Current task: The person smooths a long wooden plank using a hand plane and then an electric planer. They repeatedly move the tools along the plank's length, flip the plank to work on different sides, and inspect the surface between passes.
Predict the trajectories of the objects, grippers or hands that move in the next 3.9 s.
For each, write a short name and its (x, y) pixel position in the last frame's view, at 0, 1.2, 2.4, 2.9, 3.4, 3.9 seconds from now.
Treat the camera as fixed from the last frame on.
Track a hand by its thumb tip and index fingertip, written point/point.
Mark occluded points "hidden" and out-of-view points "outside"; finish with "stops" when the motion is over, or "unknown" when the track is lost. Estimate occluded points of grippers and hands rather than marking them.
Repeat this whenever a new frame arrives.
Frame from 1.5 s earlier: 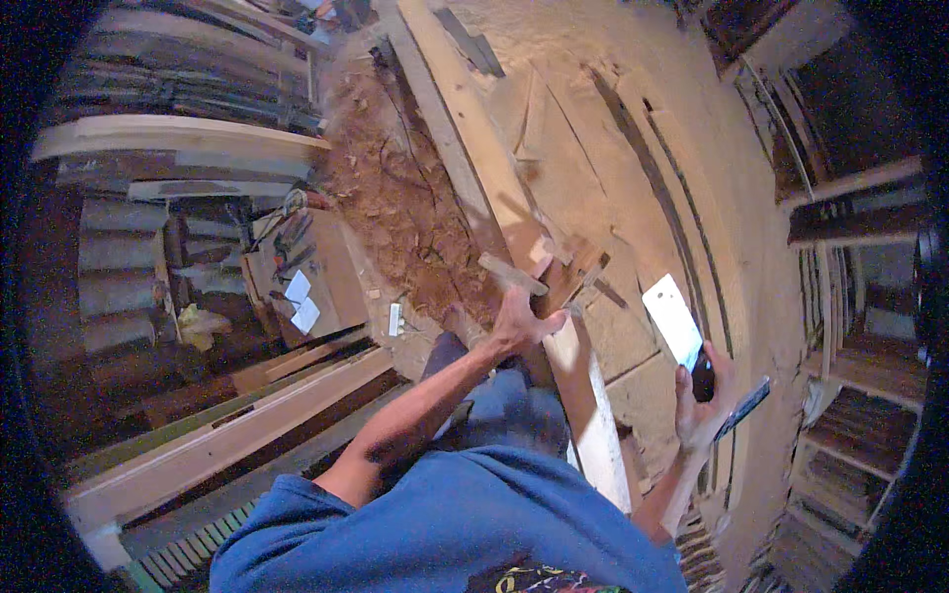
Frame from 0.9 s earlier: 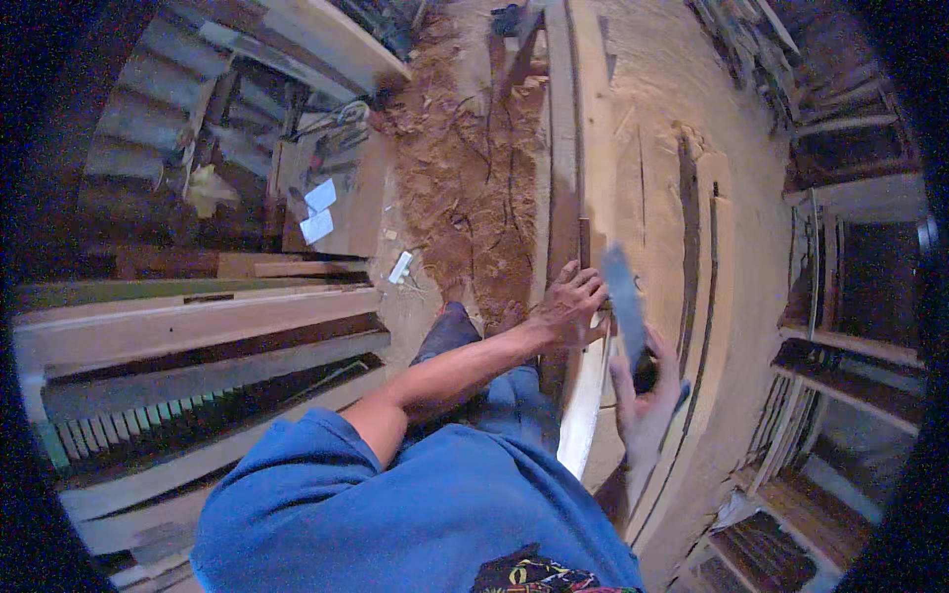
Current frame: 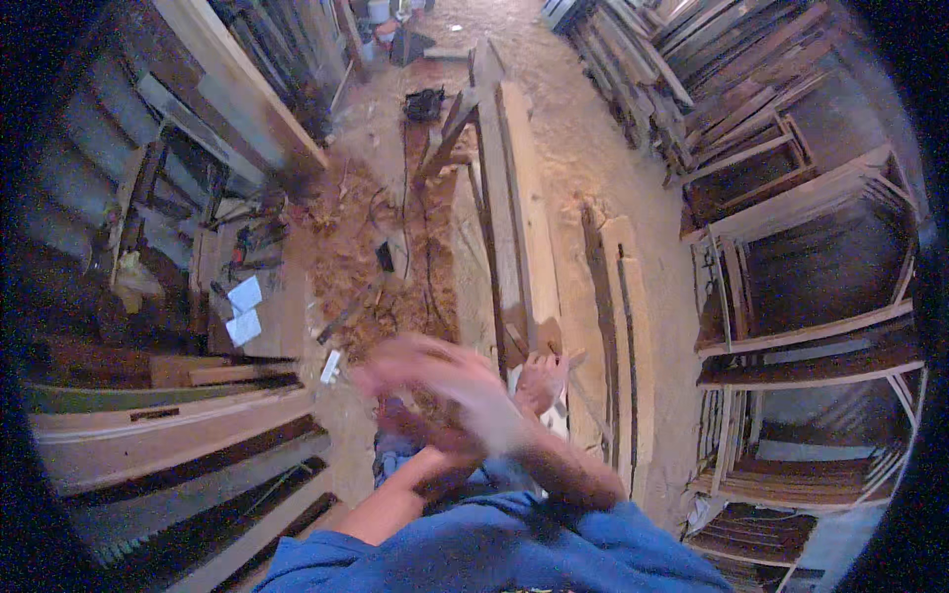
wooden marking gauge: (552, 362) (632, 418) (622, 488) (620, 529) (580, 540) (584, 539)
left hand: (550, 387)/(560, 359) (627, 419)/(616, 385) (564, 354)/(544, 314) (553, 484)/(542, 438) (540, 525)/(541, 481) (550, 527)/(550, 498)
right hand: (386, 427)/(368, 376) (634, 448)/(623, 435) (624, 501)/(616, 487) (621, 534)/(615, 526) (579, 552)/(590, 536) (577, 553)/(588, 535)

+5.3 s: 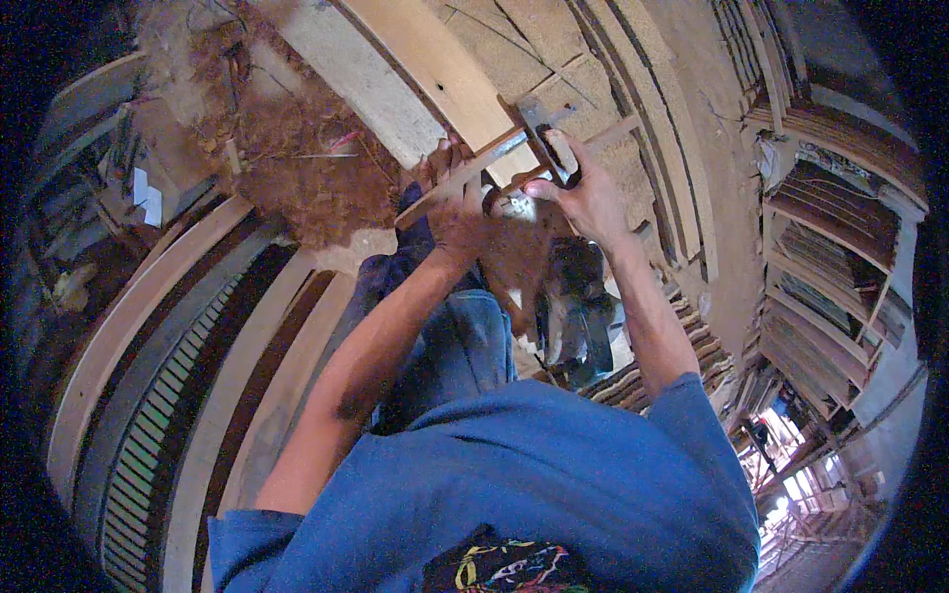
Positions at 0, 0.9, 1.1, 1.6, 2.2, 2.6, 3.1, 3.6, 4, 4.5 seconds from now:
wooden marking gauge: (540, 142) outside outside (438, 1) outside outside outside hidden outside hidden
left hand: (504, 191)/(472, 158) (507, 200)/(474, 160) (501, 200)/(476, 157) (416, 91)/(390, 56) (432, 105)/(408, 70) (432, 114)/(411, 71) outside outside outside unknown
right hand: (529, 190)/(554, 140) (419, 43)/(456, 15) (392, 19)/outside (409, 35)/(446, 19) (386, 4)/outside outside outside unknown

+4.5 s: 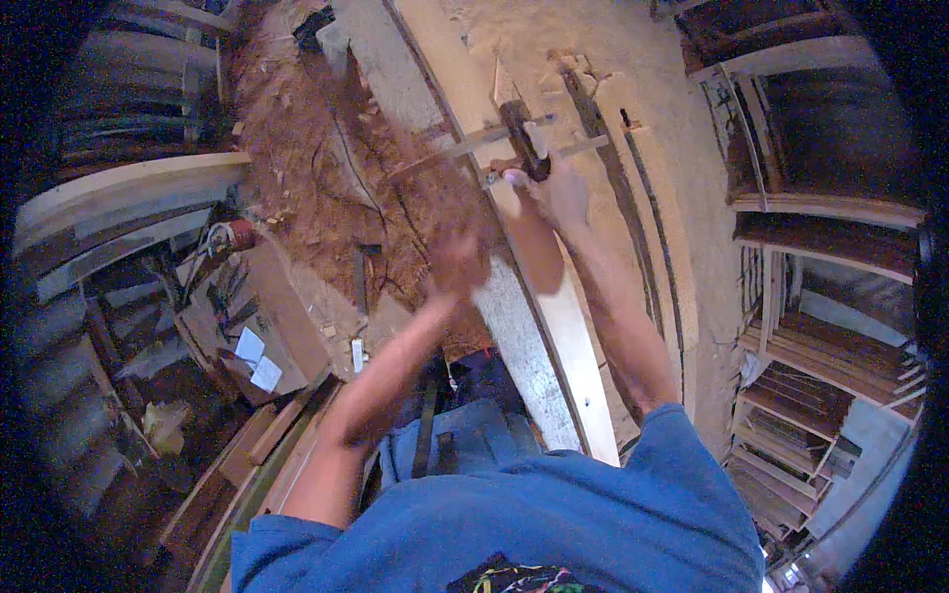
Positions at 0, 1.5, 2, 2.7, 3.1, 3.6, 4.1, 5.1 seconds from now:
wooden marking gauge: (525, 141) (489, 60) outside outside outside outside (593, 113) (251, 184)
long pale wooden plank: (526, 230) (526, 230) (526, 230) (526, 230) (526, 230) (526, 230) (464, 80) (515, 184)
left hand: (490, 243)/(480, 205) (426, 89)/(422, 61) (429, 102)/(427, 73) (437, 108)/(428, 73) (433, 116)/(429, 84) (440, 115)/(433, 81) (445, 19)/outside (416, 27)/(454, 8)
right hand: (504, 176)/(542, 156) (463, 84)/(501, 76) outside/(460, 1) outside/(457, 1) outside outside (557, 131)/(596, 123) (239, 140)/(248, 210)

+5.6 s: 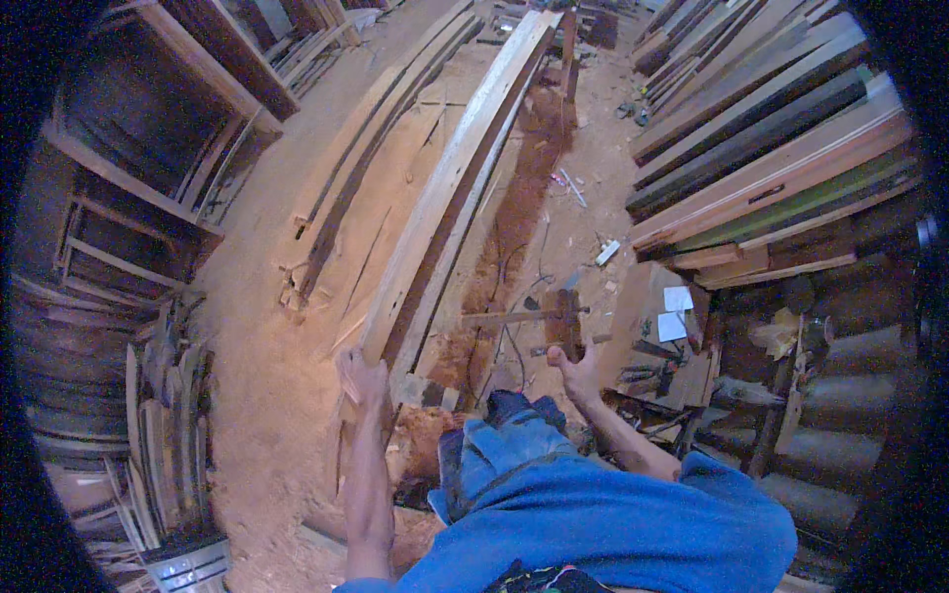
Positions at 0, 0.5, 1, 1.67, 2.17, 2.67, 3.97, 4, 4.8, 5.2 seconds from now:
wooden marking gauge: (562, 323) (536, 303) (471, 362) (432, 412) (451, 360) (458, 328) (517, 158) (523, 144) (543, 89) (544, 89)
long pale wooden plank: (440, 185) (449, 216) (451, 261) (450, 279) (448, 285) (448, 285) (474, 212) (475, 209) (506, 153) (514, 121)
left hand: (379, 365)/(356, 347) (410, 354)/(389, 338) (414, 400)/(383, 382) (397, 422)/(391, 396) (393, 421)/(393, 397) (388, 424)/(391, 399) (425, 314)/(419, 322) (424, 317)/(419, 325) (420, 336)/(414, 344) (464, 195)/(437, 196)
right hand: (550, 350)/(565, 333) (522, 319)/(544, 307) (448, 381)/(483, 361) (403, 415)/(438, 417) (420, 375)/(459, 377) (428, 343)/(471, 338) (487, 171)/(523, 173) (496, 150)/(532, 151) (521, 95)/(555, 99) (526, 93)/(554, 97)

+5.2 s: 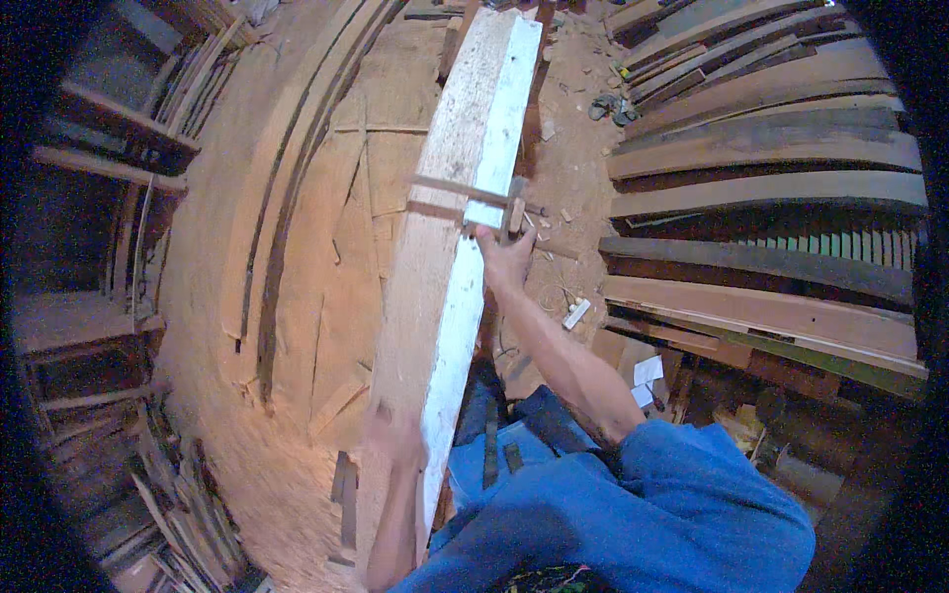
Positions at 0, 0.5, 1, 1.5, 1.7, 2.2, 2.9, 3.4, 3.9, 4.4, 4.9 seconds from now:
wooden marking gauge: (513, 212) (531, 157) (514, 205) (534, 92) (529, 106) (541, 71) (538, 111) (531, 32) (428, 114) (377, 132) (377, 132)
long pale wooden plank: (466, 289) (479, 266) (468, 286) (473, 255) (481, 200) (491, 187) (491, 189) (489, 211) (487, 250) (491, 259) (484, 228)
left hand: (414, 413)/(381, 405) (484, 305)/(449, 280) (478, 327)/(449, 307) (489, 307)/(444, 285) (509, 196)/(465, 176) (506, 192)/(473, 175) (507, 194)/(474, 176) (512, 190)/(482, 178) (513, 187)/(491, 172) (516, 188)/(492, 172) (502, 186)/(463, 173)
right hand: (483, 228)/(529, 221) (496, 156)/(539, 158) (488, 202)/(526, 197) (512, 76)/(544, 80) (511, 89)/(542, 92) (520, 55)/(552, 58) (515, 73)/(547, 79) (507, 35)/(544, 23) (407, 97)/(410, 87) (470, 54)/(463, 55) (541, 76)/(496, 67)

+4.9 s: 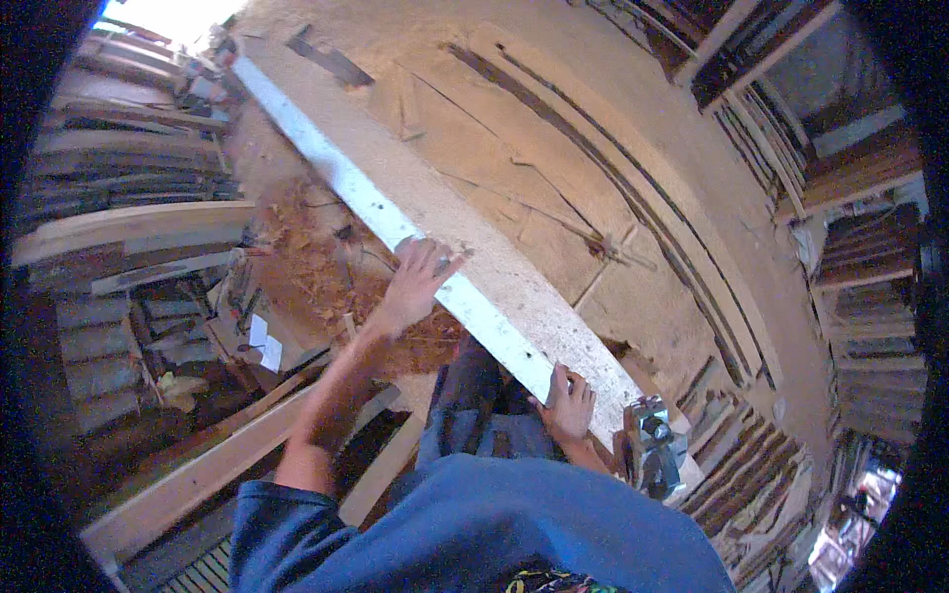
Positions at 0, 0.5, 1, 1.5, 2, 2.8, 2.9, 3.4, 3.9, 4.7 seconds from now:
long pale wooden plank: (408, 246) (378, 225) (369, 189) (356, 149) (389, 131) (394, 136) (397, 134) (397, 130) (361, 170) (253, 374)
left hand: (437, 286)/(459, 254) (486, 348)/(482, 335) (458, 370)/(421, 360) (291, 364)/(273, 349) (382, 351)/(369, 337) (392, 310)/(384, 306) (400, 318)/(389, 314) (430, 375)/(422, 374) (493, 325)/(517, 331) (314, 425)/(374, 407)
right hand: (531, 403)/(562, 365) (539, 415)/(539, 402) (479, 445)/(481, 425) (514, 344)/(517, 324) (608, 178)/(631, 141) (645, 312)/(667, 283) (642, 317)/(665, 292) (622, 323)/(636, 295) (559, 383)/(592, 350) (664, 469)/(676, 452)

